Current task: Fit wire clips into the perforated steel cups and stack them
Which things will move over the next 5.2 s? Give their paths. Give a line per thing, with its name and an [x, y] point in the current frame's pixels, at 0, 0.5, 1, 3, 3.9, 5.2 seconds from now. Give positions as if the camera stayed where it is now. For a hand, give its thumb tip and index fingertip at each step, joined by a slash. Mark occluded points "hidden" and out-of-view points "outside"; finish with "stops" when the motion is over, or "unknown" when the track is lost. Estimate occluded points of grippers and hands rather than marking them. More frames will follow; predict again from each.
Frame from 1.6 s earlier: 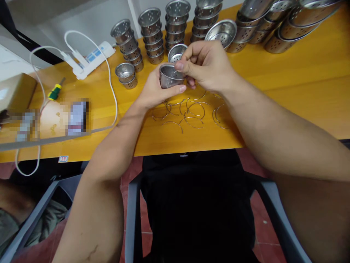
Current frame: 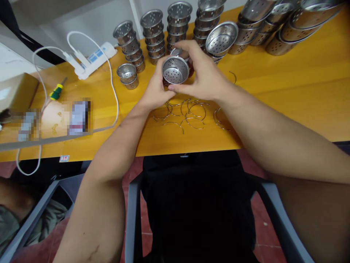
perforated steel cup: [176, 72] [218, 49] [266, 64] [269, 65] stops
perforated steel cup: [127, 73] [127, 73] [127, 73] [127, 73] [148, 58] [162, 71]
left hand: [182, 87]/[175, 57] [181, 78]/[171, 67] [179, 77]/[172, 70] [152, 60]/[151, 45] [162, 66]/[140, 36] [174, 82]/[161, 48]
right hand: [167, 91]/[167, 57] [209, 72]/[214, 55] [249, 75]/[264, 54] [184, 74]/[179, 58] [196, 101]/[195, 96] [182, 103]/[181, 103]

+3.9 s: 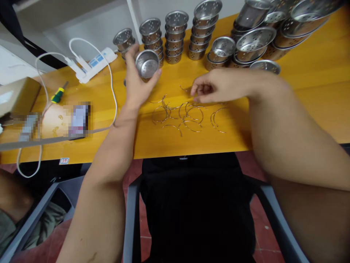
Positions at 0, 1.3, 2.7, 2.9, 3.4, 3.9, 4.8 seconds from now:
perforated steel cup: [148, 64] [161, 76] [170, 79] [177, 83] [179, 84] stops
curved wire clip: hidden [179, 104] [187, 77] [182, 79] [180, 82] stops
left hand: [162, 71]/[140, 43] [173, 86]/[160, 54] [175, 94]/[167, 69] [182, 100]/[175, 73] [184, 102]/[178, 75] [183, 104]/[179, 78] [182, 105]/[180, 78]
right hand: [195, 104]/[194, 99] [181, 106]/[180, 106] [176, 77]/[185, 72] [176, 78]/[185, 78] [173, 77]/[183, 79] [173, 81]/[183, 81] [173, 78]/[183, 78]

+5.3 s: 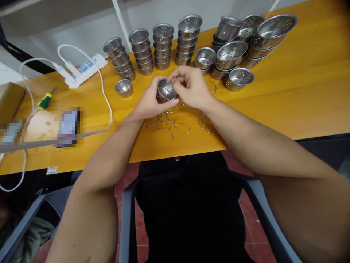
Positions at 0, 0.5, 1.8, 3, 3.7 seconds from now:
perforated steel cup: [166, 91] [161, 89] [162, 88] [160, 84] [161, 84]
curved wire clip: [166, 91] [161, 91] [161, 89] [159, 86] [160, 86]
left hand: [174, 108]/[169, 82] [172, 106]/[165, 81] [175, 101]/[165, 81] [172, 96]/[161, 74] [174, 95]/[162, 71]
right hand: [160, 81]/[167, 86] [164, 96]/[172, 89] [160, 95]/[171, 90] [159, 102]/[156, 93] [160, 102]/[156, 92]

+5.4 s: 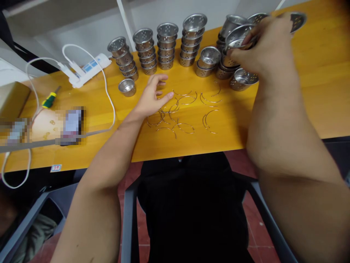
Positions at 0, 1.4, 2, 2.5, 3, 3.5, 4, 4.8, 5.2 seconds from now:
perforated steel cup: [127, 88] [157, 83] [161, 87] [162, 86] [162, 87] [160, 85] [159, 82] stops
left hand: [172, 94]/[168, 80] [168, 93]/[155, 68] [171, 96]/[162, 74] [173, 97]/[164, 75] [171, 99]/[163, 75] [170, 97]/[158, 69] [168, 94]/[155, 66] [165, 86]/[151, 62] [168, 90]/[155, 67]
right hand: [230, 53]/[239, 44] [181, 100]/[176, 95] [178, 100]/[176, 102] [196, 100]/[191, 98] [191, 104]/[189, 103] [192, 105]/[191, 105] [192, 108]/[191, 104] [172, 122]/[163, 110] [173, 109]/[171, 113]

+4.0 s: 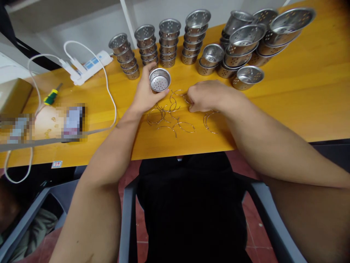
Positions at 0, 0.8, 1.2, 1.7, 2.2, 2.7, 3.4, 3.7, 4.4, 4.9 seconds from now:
perforated steel cup: [160, 80] [155, 77] [157, 79] [154, 76] [158, 79] [174, 96] [167, 84] stops
curved wire clip: hidden hidden [171, 109] [180, 86] [190, 76] [184, 77] [195, 62] [177, 72] [183, 64] [179, 73]
left hand: [169, 93]/[156, 64] [165, 85]/[152, 60] [169, 88]/[156, 65] [165, 85]/[150, 62] [168, 93]/[158, 67] [180, 116]/[180, 88] [175, 99]/[166, 72] [174, 97]/[166, 69] [176, 98]/[166, 70] [176, 96]/[171, 68]
right hand: [192, 107]/[192, 103] [172, 121]/[163, 108] [173, 108]/[171, 112] [178, 81]/[174, 82] [187, 67]/[183, 67] [178, 63]/[182, 59] [189, 49]/[195, 54] [168, 78]/[174, 73] [173, 72]/[177, 63] [169, 81]/[174, 75]

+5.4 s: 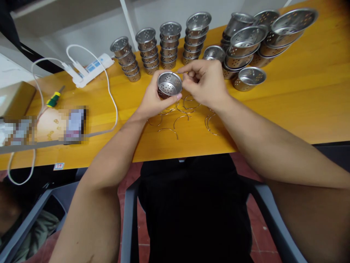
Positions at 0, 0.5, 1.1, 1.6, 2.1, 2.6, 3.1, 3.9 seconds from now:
curved wire clip: [179, 76] [175, 78] [174, 88] [171, 90] [169, 90] [169, 89] [163, 86] hidden
left hand: [177, 99]/[171, 72] [181, 101]/[171, 72] [186, 107]/[177, 81] [183, 101]/[175, 85] [181, 104]/[173, 82] [179, 103]/[172, 82] [177, 93]/[165, 78] [175, 95]/[163, 79]
right hand: [172, 84]/[176, 79] [168, 81]/[176, 76] [169, 79]/[173, 81] [169, 79]/[175, 86] [171, 93]/[179, 87] [169, 93]/[178, 89] [168, 92]/[168, 76] [167, 96]/[166, 87]

